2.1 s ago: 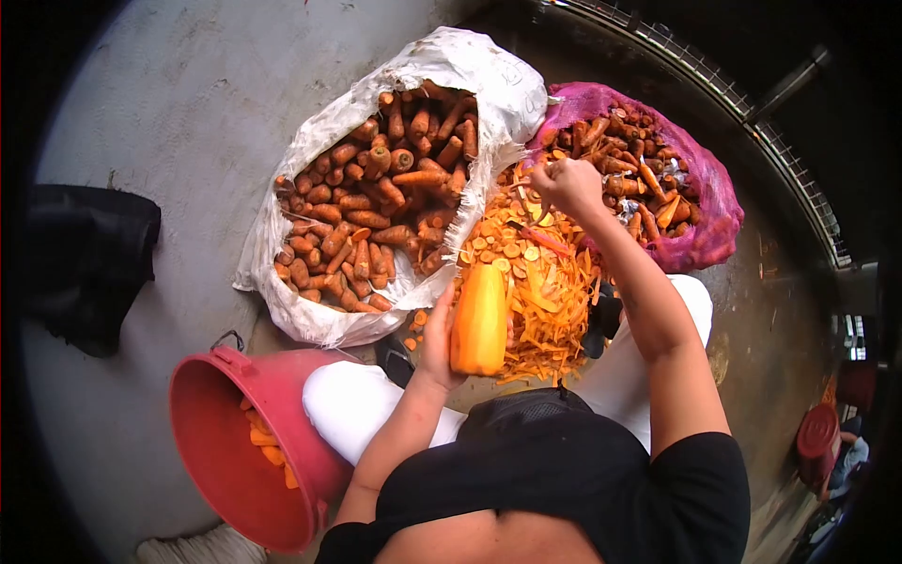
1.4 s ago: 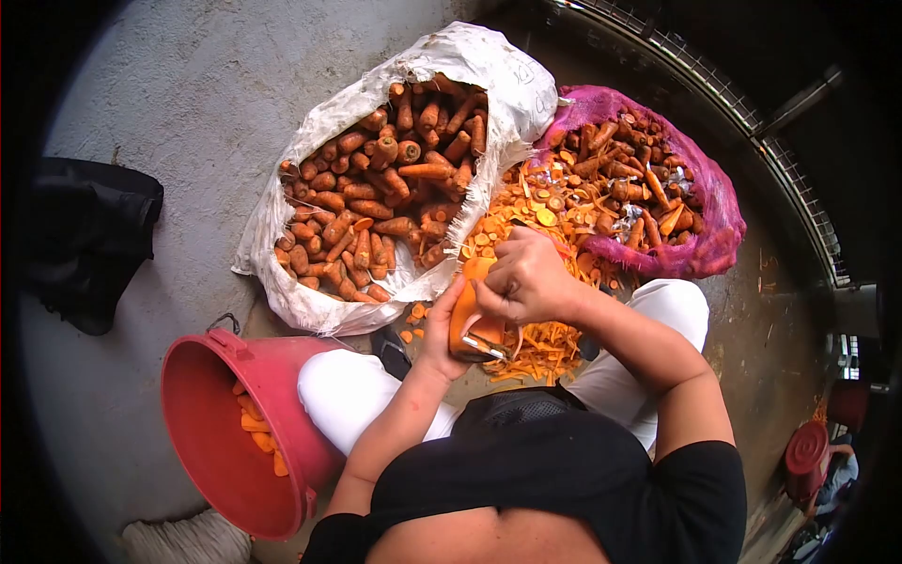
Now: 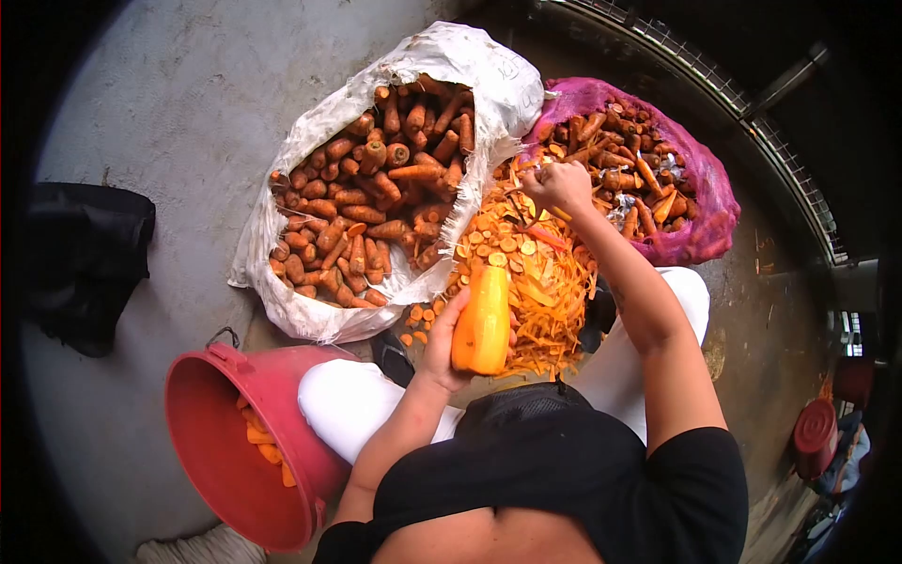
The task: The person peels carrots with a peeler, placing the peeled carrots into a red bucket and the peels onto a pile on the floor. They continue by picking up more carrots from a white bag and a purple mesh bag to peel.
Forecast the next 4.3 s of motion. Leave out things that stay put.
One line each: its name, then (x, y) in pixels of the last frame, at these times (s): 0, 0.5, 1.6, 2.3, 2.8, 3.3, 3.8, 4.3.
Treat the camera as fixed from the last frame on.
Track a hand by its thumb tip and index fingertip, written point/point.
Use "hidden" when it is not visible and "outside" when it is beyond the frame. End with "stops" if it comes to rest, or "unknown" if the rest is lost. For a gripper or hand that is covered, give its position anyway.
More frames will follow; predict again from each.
large peeled carrot: (482, 321) (471, 317) (461, 314) stops
metal vegetable peeler: (531, 199) (482, 336) (470, 345) (476, 324) (478, 331) (538, 191) (489, 330) (529, 207)
left hand: (458, 289)/(499, 290) (453, 284)/(482, 278) (441, 287)/(472, 282) (439, 284)/(470, 282) (449, 288)/(475, 284) (448, 287)/(481, 287) (451, 281)/(482, 277) (435, 285)/(480, 283)
right hand: (529, 169)/(541, 193) (474, 290)/(504, 295) (464, 299)/(500, 305) (470, 274)/(496, 284) (468, 290)/(492, 296) (546, 163)/(553, 184) (482, 288)/(513, 296) (537, 176)/(549, 192)

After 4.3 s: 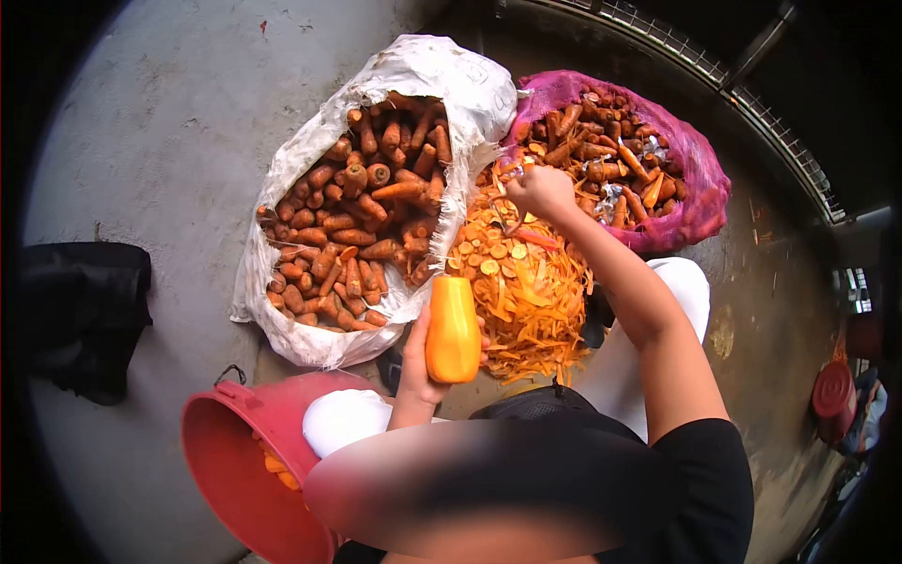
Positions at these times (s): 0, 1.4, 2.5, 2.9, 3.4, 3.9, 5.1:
large peeled carrot: (452, 330) (463, 329) (453, 334) (445, 315) (441, 300) (442, 290) (471, 323)
metal vegetable peeler: (509, 214) (510, 218) (524, 234) (523, 249) stops
red-handled knife: (531, 237) (531, 237) (531, 237) (518, 226) (512, 221) (507, 207) (544, 307)
left hand: (420, 308)/(465, 300) (440, 304)/(475, 300) (420, 303)/(470, 303) (419, 294)/(433, 293) (418, 288)/(427, 288) (425, 278)/(424, 278) (484, 346)/(450, 313)
right hand: (513, 182)/(528, 195) (502, 181)/(525, 202) (524, 211)/(538, 225) (529, 245)/(539, 231) (528, 243)/(535, 236) (513, 232)/(517, 234) (538, 295)/(538, 255)

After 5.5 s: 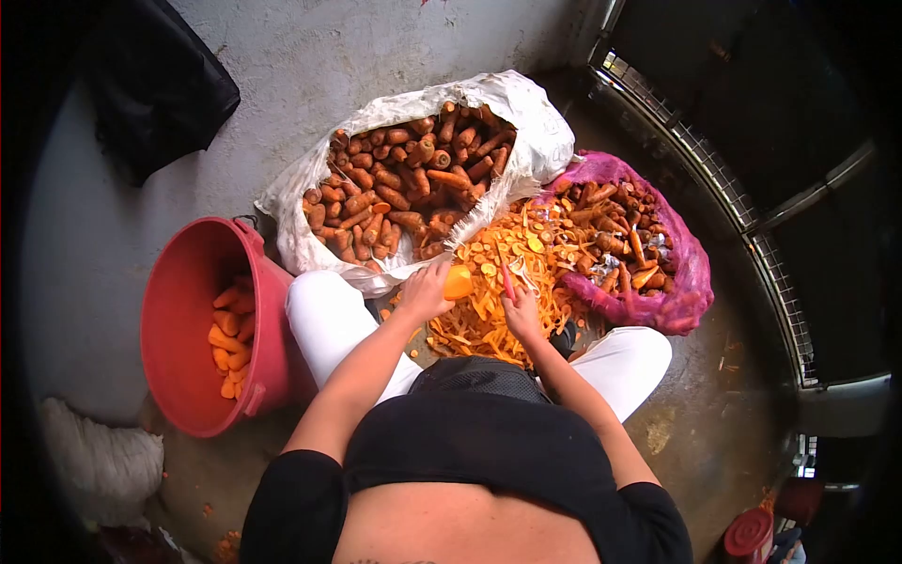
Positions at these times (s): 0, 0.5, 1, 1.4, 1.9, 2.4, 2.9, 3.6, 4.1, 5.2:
red-handled knife: (506, 278) (482, 286) stops
left hand: (450, 303)/(445, 265) (443, 293)/(440, 257) (443, 294)/(441, 259) (443, 293)/(442, 259) (444, 293)/(444, 259) (445, 290)/(446, 256) (446, 290)/(449, 256) (445, 291)/(449, 258) (449, 292)/(441, 259) (460, 303)/(464, 281)
right hand: (505, 296)/(507, 288) (486, 301)/(484, 300) (487, 295)/(481, 307) (484, 297)/(482, 309) (483, 297)/(481, 308) (483, 296)/(481, 308) (482, 297)/(478, 310) (482, 297)/(477, 311) (480, 298)/(473, 302) (489, 303)/(487, 305)

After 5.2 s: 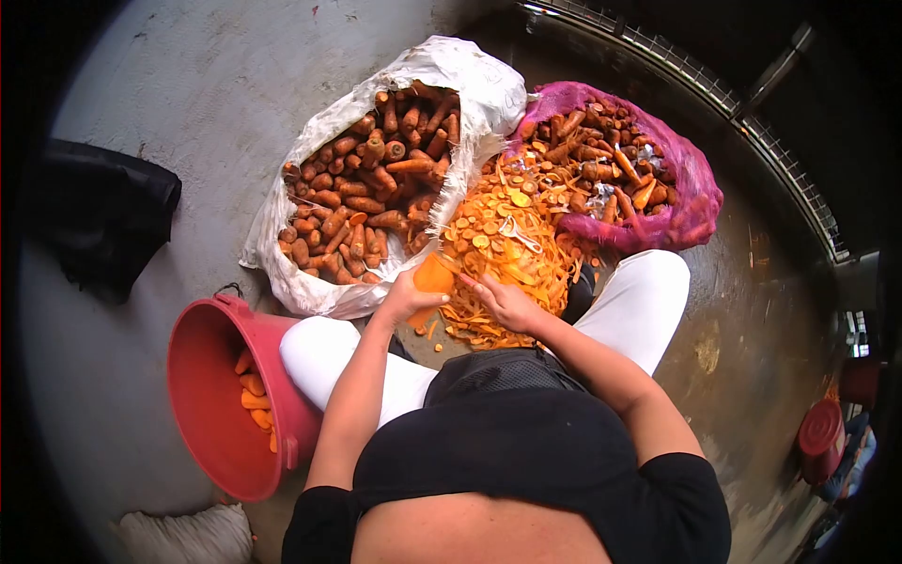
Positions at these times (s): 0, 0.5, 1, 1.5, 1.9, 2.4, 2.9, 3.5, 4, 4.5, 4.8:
large peeled carrot: (431, 281) (426, 295) (422, 292) (440, 263) (451, 260) (446, 261) (438, 256) (437, 257) (437, 258) (436, 263) (434, 266)
red-handled knife: (459, 274) (458, 273) (495, 247) (482, 252) (479, 250) (481, 252) (457, 263) stops
left hand: (446, 297)/(445, 271) (417, 302)/(451, 290) (395, 294)/(450, 287) (450, 283)/(430, 244) (465, 274)/(438, 239) (462, 283)/(448, 253) (448, 270)/(427, 251) (438, 271)/(423, 253) (435, 273)/(422, 252) (439, 277)/(424, 259) (445, 284)/(425, 263)
right hand: (475, 287)/(477, 288) (476, 284)/(480, 287) (488, 259)/(498, 272) (484, 261)/(483, 269) (453, 282)/(466, 236) (462, 266)/(463, 240) (463, 273)/(469, 277) (465, 273)/(469, 282) (464, 273)/(467, 287) stops

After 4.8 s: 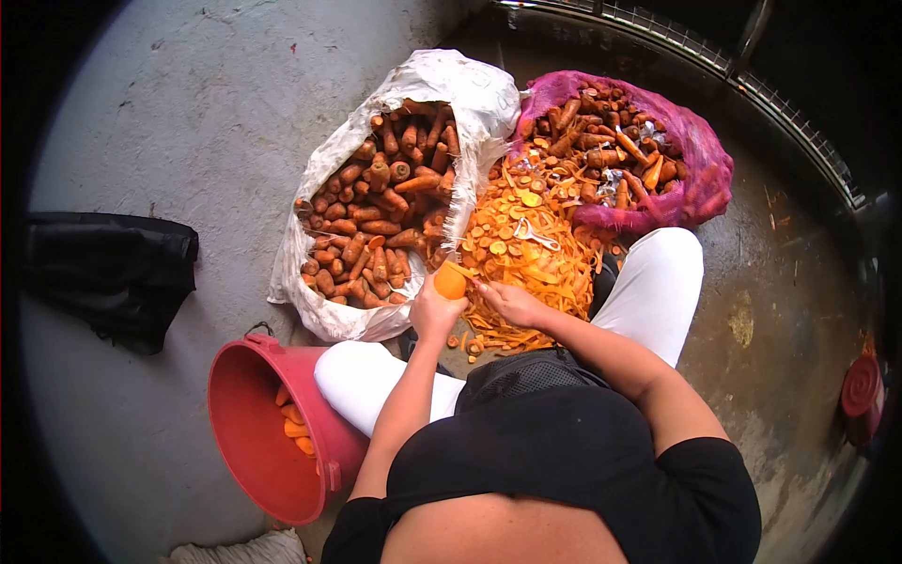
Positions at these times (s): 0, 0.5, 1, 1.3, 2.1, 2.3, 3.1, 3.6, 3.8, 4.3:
large peeled carrot: (450, 282) (451, 288) (451, 288) (445, 297) (446, 307) (441, 308) (448, 270) (453, 278) (455, 283) (427, 288)
red-handled knife: (471, 281) (475, 288) (475, 288) (468, 293) (476, 289) (470, 289) (468, 278) (473, 273) (474, 275) (529, 242)
left hand: (462, 298)/(441, 280) (464, 307)/(460, 287) (466, 306)/(458, 282) (456, 314)/(458, 294) (438, 313)/(467, 302) (421, 322)/(463, 318) (464, 283)/(439, 257) (468, 293)/(448, 264) (472, 299)/(455, 268) (407, 270)/(434, 275)
right hand: (480, 287)/(487, 300) (483, 295)/(492, 306) (484, 294)/(488, 300) (482, 300)/(489, 306) (490, 293)/(483, 294) (486, 293)/(471, 286) (482, 289)/(486, 290) (487, 280)/(497, 280) (487, 283)/(493, 280) (527, 238)/(530, 264)

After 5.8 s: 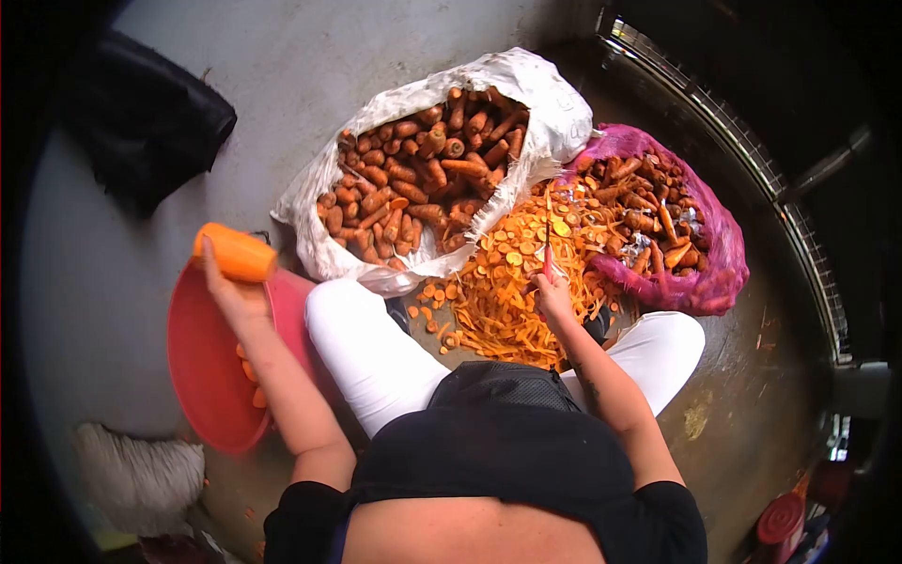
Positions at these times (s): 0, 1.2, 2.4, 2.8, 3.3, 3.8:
red-handled knife: (548, 254) (506, 259) (522, 269) (519, 268) (512, 257) (525, 202)
unpeeled carrot: hidden hidden (379, 266) (376, 264) (442, 200) (482, 241)
left hand: (205, 241)/(224, 232) (399, 222)/(393, 220) (406, 272)/(392, 257) (413, 271)/(401, 255) (441, 183)/(418, 180) (482, 223)/(482, 241)
right hand: (535, 273)/(528, 278) (510, 268)/(523, 271) (523, 276)/(536, 279) (522, 277)/(534, 279) (515, 265)/(525, 267) (507, 212)/(504, 213)

